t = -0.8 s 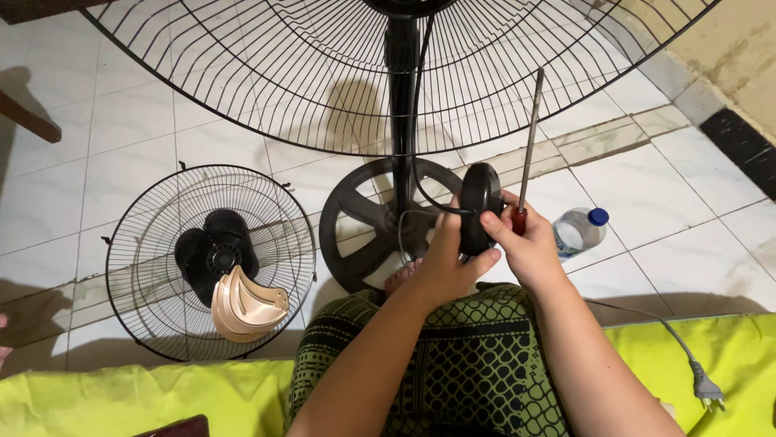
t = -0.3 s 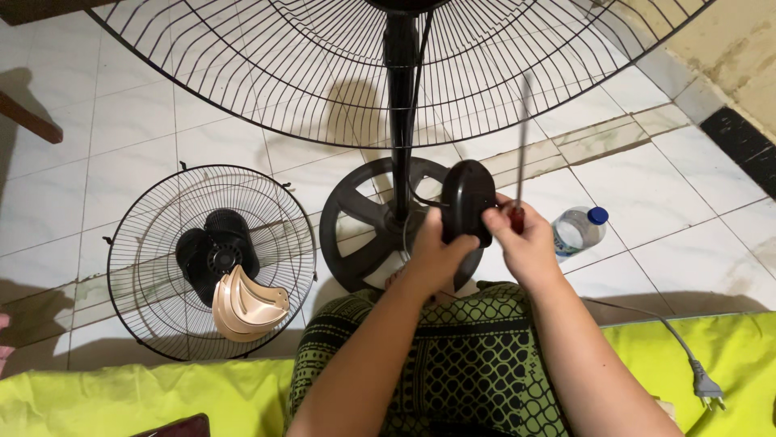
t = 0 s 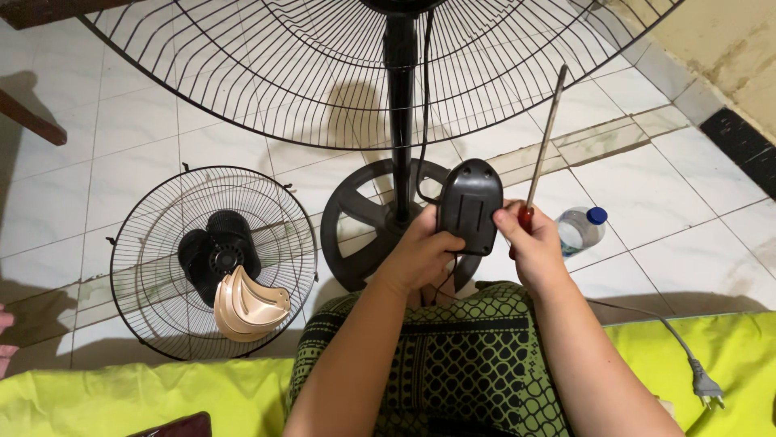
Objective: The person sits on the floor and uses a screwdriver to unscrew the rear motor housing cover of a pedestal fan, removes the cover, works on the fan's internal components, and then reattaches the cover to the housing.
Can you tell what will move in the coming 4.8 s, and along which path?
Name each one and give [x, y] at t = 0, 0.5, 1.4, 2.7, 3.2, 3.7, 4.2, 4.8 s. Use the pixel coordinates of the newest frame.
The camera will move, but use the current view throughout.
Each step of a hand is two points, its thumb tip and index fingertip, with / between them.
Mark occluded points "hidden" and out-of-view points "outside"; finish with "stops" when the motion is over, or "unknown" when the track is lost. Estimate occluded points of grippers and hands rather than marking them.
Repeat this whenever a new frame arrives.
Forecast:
black oval fan switch housing: [469, 206] [468, 209] [474, 204] [481, 192] [467, 213] [460, 216] [444, 217] [453, 226]
long red-handled screwdriver: [542, 155] [546, 157] [534, 166] hidden [531, 152] [524, 153] [530, 162] [574, 163]
small metal screw: hidden hidden hidden hidden hidden [463, 243] [460, 238] [482, 226]
left hand: [458, 241]/[463, 211] [457, 241]/[462, 212] [154, 351]/[136, 341] [157, 422]/[161, 415] [250, 314]/[250, 299] [459, 251]/[465, 245] [461, 244]/[456, 237] [452, 255]/[447, 256]
right hand: [499, 214]/[512, 227] [490, 226]/[517, 236] [499, 213]/[524, 221] [501, 201]/[508, 204] [491, 224]/[521, 225] [482, 230]/[510, 234] [471, 237]/[501, 244] [491, 229]/[520, 232]

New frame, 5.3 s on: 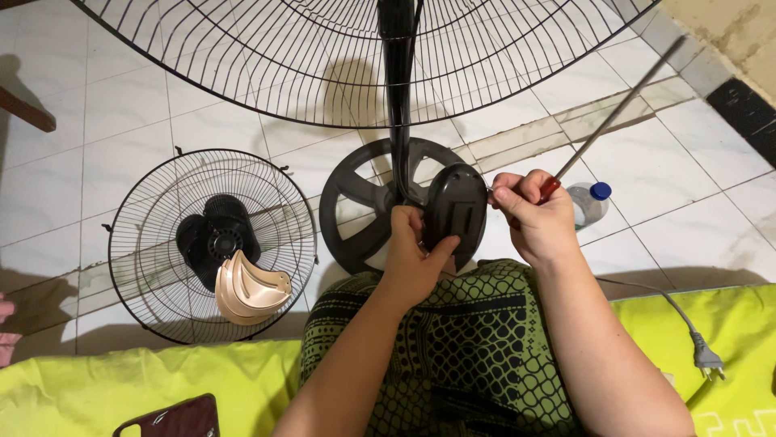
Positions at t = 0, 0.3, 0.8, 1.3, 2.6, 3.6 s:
long red-handled screwdriver: [603, 125] [599, 115] [579, 105] [552, 146] [560, 98] [537, 94]
left hand: [454, 239]/[423, 224] [456, 245]/[426, 228] [454, 244]/[423, 227] [454, 243]/[424, 229] [453, 247]/[423, 230] [460, 254]/[449, 216]
right hand: [500, 195]/[530, 199] [492, 191]/[524, 198] [489, 193]/[519, 198] [487, 190]/[510, 205] [484, 191]/[514, 191] [478, 193]/[504, 194]

